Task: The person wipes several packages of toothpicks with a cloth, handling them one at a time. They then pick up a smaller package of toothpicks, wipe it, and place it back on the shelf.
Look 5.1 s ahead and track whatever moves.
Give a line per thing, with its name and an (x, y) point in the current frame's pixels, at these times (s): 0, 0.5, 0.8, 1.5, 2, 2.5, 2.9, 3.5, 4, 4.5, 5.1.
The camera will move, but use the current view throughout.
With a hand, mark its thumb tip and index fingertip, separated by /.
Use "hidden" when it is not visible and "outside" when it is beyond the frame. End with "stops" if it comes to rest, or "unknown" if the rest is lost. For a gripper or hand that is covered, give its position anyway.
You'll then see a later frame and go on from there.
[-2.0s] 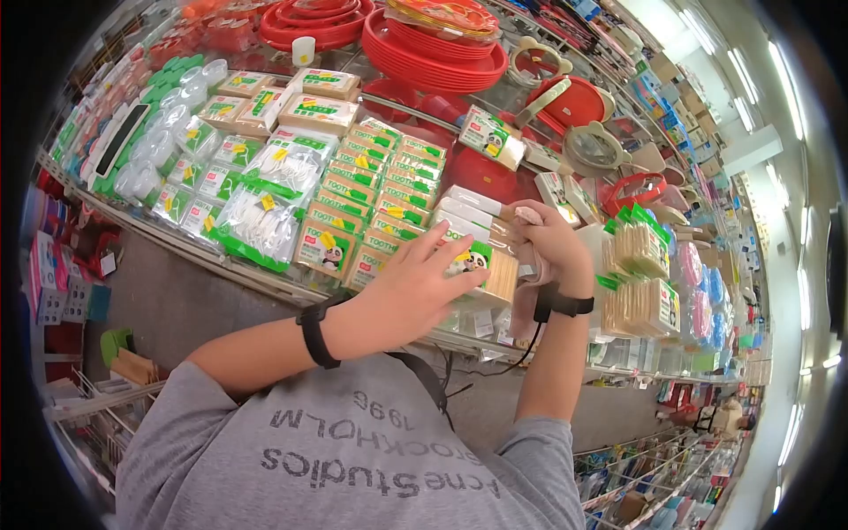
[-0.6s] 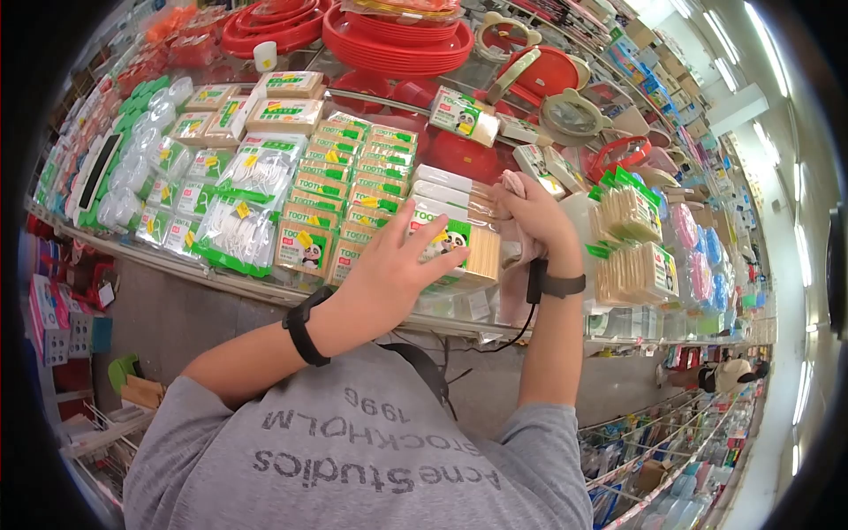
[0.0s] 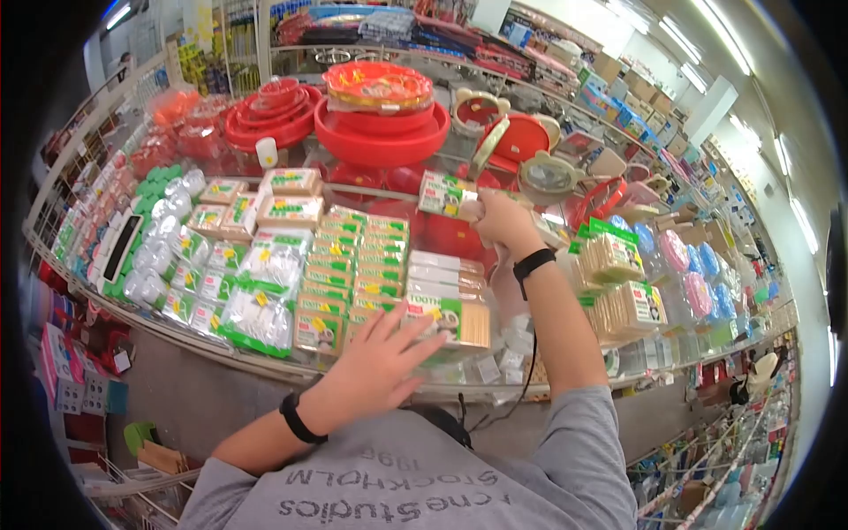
pink cloth: (501, 272) (495, 262) (472, 219) (401, 461) (487, 479) (527, 444) (565, 415) (557, 365) (496, 412) (516, 410) (532, 393)
panda toothpick pack: (449, 196) (446, 198) (436, 174) (303, 422) (309, 414) (327, 405) (345, 399) (421, 391) (441, 376) (479, 393) (477, 383)
left hand: (418, 382)/(444, 337) (419, 383)/(440, 340) (420, 383)/(436, 330) (335, 475)/(319, 383) (322, 470)/(320, 378) (346, 453)/(343, 363) (363, 447)/(362, 357) (433, 439)/(439, 362) (480, 424)/(448, 349) (492, 437)/(486, 369) (464, 424)/(469, 355)
right hand: (476, 224)/(483, 205) (461, 226)/(470, 198) (464, 212)/(476, 168) (380, 459)/(369, 381) (569, 520)/(579, 469) (577, 490)/(539, 482) (611, 457)/(574, 447) (570, 357)/(580, 340) (480, 450)/(489, 385) (491, 437)/(509, 374) (489, 423)/(536, 328)

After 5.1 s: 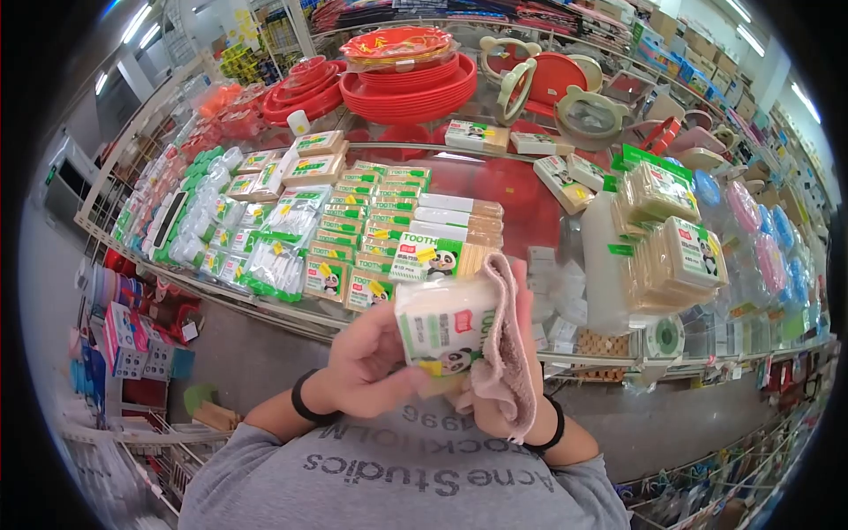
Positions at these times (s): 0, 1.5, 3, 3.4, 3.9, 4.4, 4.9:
pink cloth: (504, 351) (431, 405) (506, 381) (505, 366) (537, 338) (528, 334) (519, 331)
panda toothpick pack: (444, 331) (378, 298) (418, 255) (398, 274) (415, 327) (411, 313) (415, 298)
left hand: (419, 379)/(425, 291) (334, 312)/(396, 273) (434, 314)/(414, 229) (330, 246)/(413, 239) (374, 280)/(433, 284) (372, 266)/(438, 283) (361, 252)/(432, 263)
right hand: (437, 380)/(519, 263) (432, 417)/(409, 366) (527, 405)/(508, 372) (535, 362)/(527, 319) (568, 318)/(550, 277) (559, 322)/(546, 279) (549, 326)/(544, 282)

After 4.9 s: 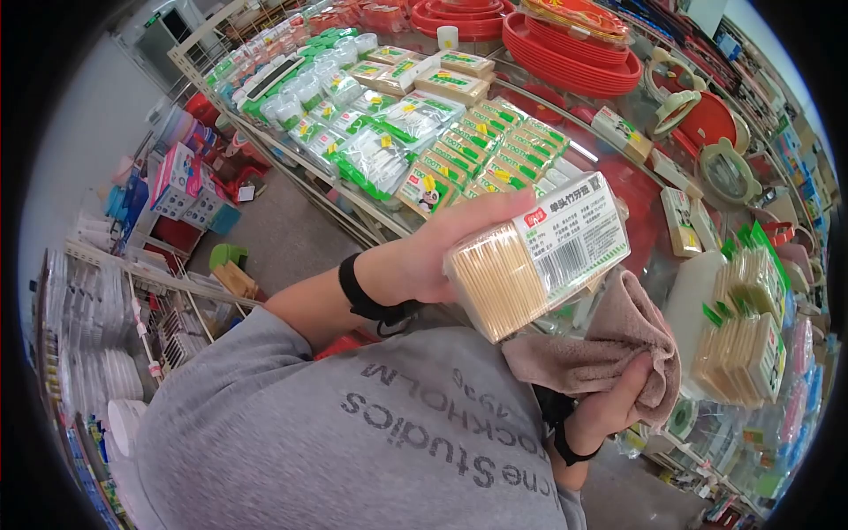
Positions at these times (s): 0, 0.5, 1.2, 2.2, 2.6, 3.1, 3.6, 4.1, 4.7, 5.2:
pink cloth: (612, 342) (607, 344) (601, 363) (630, 290) (617, 291) (611, 300) (610, 306) (604, 301) (598, 308) (595, 304)
panda toothpick pack: (538, 256) (541, 246) (577, 289) (615, 178) (597, 196) (586, 210) stops
left hand: (508, 180)/(568, 229) (536, 204)/(564, 199) (548, 272)/(565, 225) (578, 117)/(574, 105) (578, 158)/(555, 138) (565, 185)/(552, 161) (535, 252)/(571, 164) (540, 261)/(578, 175) (530, 252)/(562, 157) (526, 250)/(564, 177)
right hand: (646, 353)/(654, 306) (645, 349)/(652, 311) (626, 333)/(665, 306) (649, 237)/(665, 206) (636, 214)/(624, 208) (625, 237)/(613, 245) (620, 250)/(644, 223) (603, 248)/(630, 213) (601, 254)/(635, 223) (589, 264)/(624, 221)

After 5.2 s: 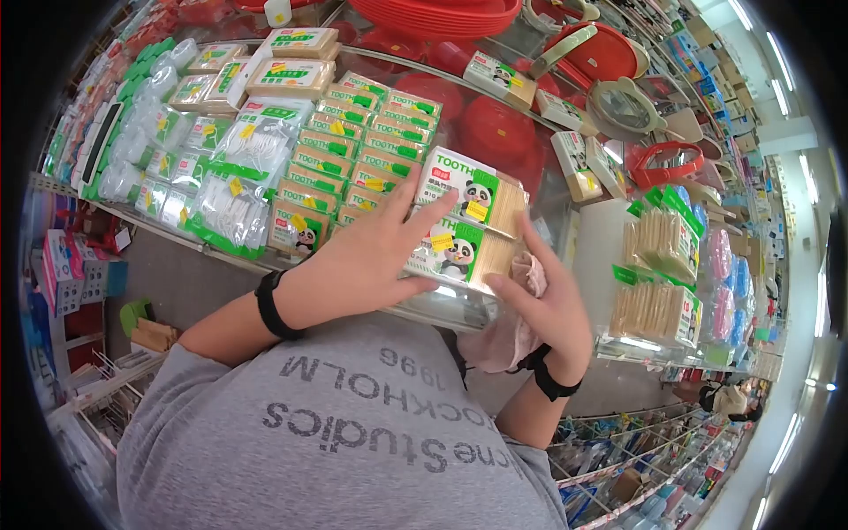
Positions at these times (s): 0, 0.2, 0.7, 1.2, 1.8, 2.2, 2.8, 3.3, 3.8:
pink cloth: (510, 318) (547, 323) (555, 247) (564, 218) (531, 283) (514, 306) (519, 300) (551, 303) (511, 282)
left hand: (427, 283)/(453, 195) (428, 293)/(453, 194) (352, 302)/(353, 183) (279, 258)/(275, 179) (390, 224)/(399, 185) (435, 230)/(441, 184) (428, 244)/(423, 185) (402, 237)/(401, 184) (351, 229)/(359, 180)
right hand: (496, 282)/(524, 217) (562, 253)/(592, 209) (555, 173)/(573, 173) (553, 179)/(590, 167) (544, 233)/(541, 205) (530, 263)/(526, 226) (483, 301)/(531, 221) (556, 265)/(597, 218) (551, 196)/(574, 186)

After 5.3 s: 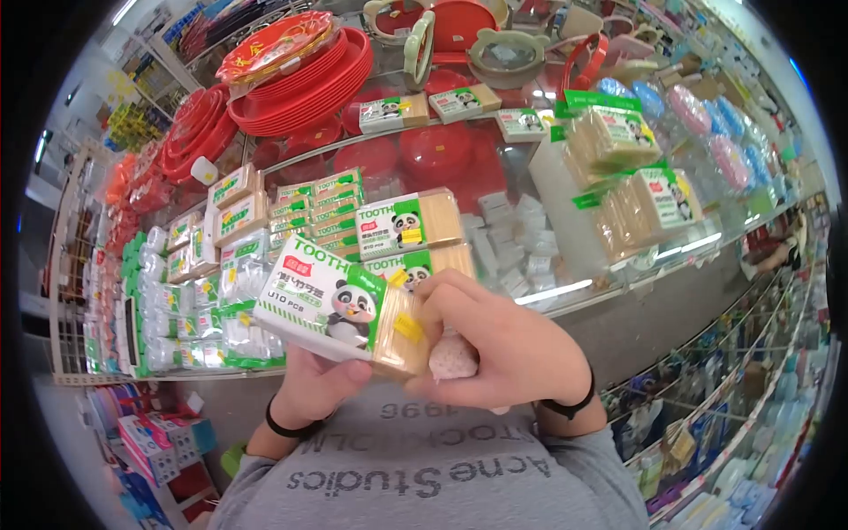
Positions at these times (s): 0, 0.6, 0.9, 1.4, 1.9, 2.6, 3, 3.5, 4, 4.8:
pink cloth: (453, 358) (458, 364) (355, 338) (451, 327) (438, 341) (360, 367) (408, 335) (399, 369) (373, 378) (363, 413)
panda toothpick pack: (344, 307) (401, 359) (330, 300) (330, 312) (345, 367) (315, 314) (376, 321) (360, 304) (348, 312) (335, 323)
left hand: (363, 370)/(347, 289) (401, 397)/(398, 291) (380, 371)/(336, 259) (334, 398)/(286, 253) (380, 405)/(342, 322) (371, 376)/(350, 323) (399, 398)/(367, 301) (371, 380)/(338, 288) (351, 397)/(327, 288) (327, 362)/(305, 295)
right hand: (427, 395)/(436, 336) (438, 330)/(474, 266) (352, 407)/(323, 314) (372, 373)/(356, 296) (404, 360)/(374, 318) (361, 415)/(327, 329) (376, 335)/(365, 278) (351, 322)/(352, 270) (367, 419)/(359, 310) (367, 395)/(343, 309)

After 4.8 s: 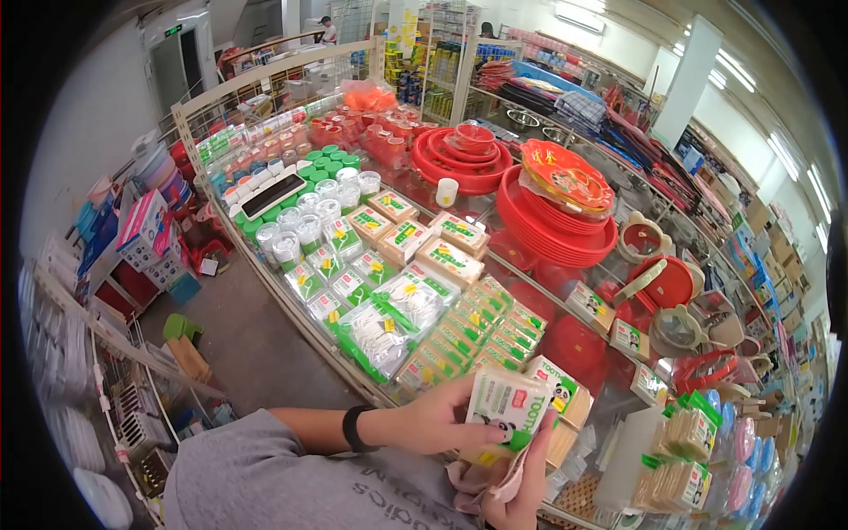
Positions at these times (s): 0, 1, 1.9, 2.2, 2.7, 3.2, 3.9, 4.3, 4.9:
pink cloth: (480, 482) (505, 452) (549, 424) (495, 471) (545, 455) (489, 486) (526, 449) (566, 422) (523, 480)
panda toothpick pack: (504, 416) (499, 371) (526, 439) (527, 404) (522, 426) (526, 445) (581, 465) (583, 458) (530, 424)
left hand: (495, 437)/(519, 389) (490, 399)/(501, 363) (488, 473)/(527, 414) (500, 454)/(517, 386) (486, 473)/(514, 404) (477, 481)/(517, 421) outside/(338, 508) (417, 437)/(447, 474) (504, 470)/(550, 390)
right hand: (491, 474)/(544, 421) (510, 457)/(540, 408) (515, 449)/(551, 413) (505, 459)/(534, 425) (499, 462)/(527, 438) (474, 469)/(568, 406) (536, 486)/(624, 439) (533, 485)/(614, 430) (498, 450)/(558, 398)

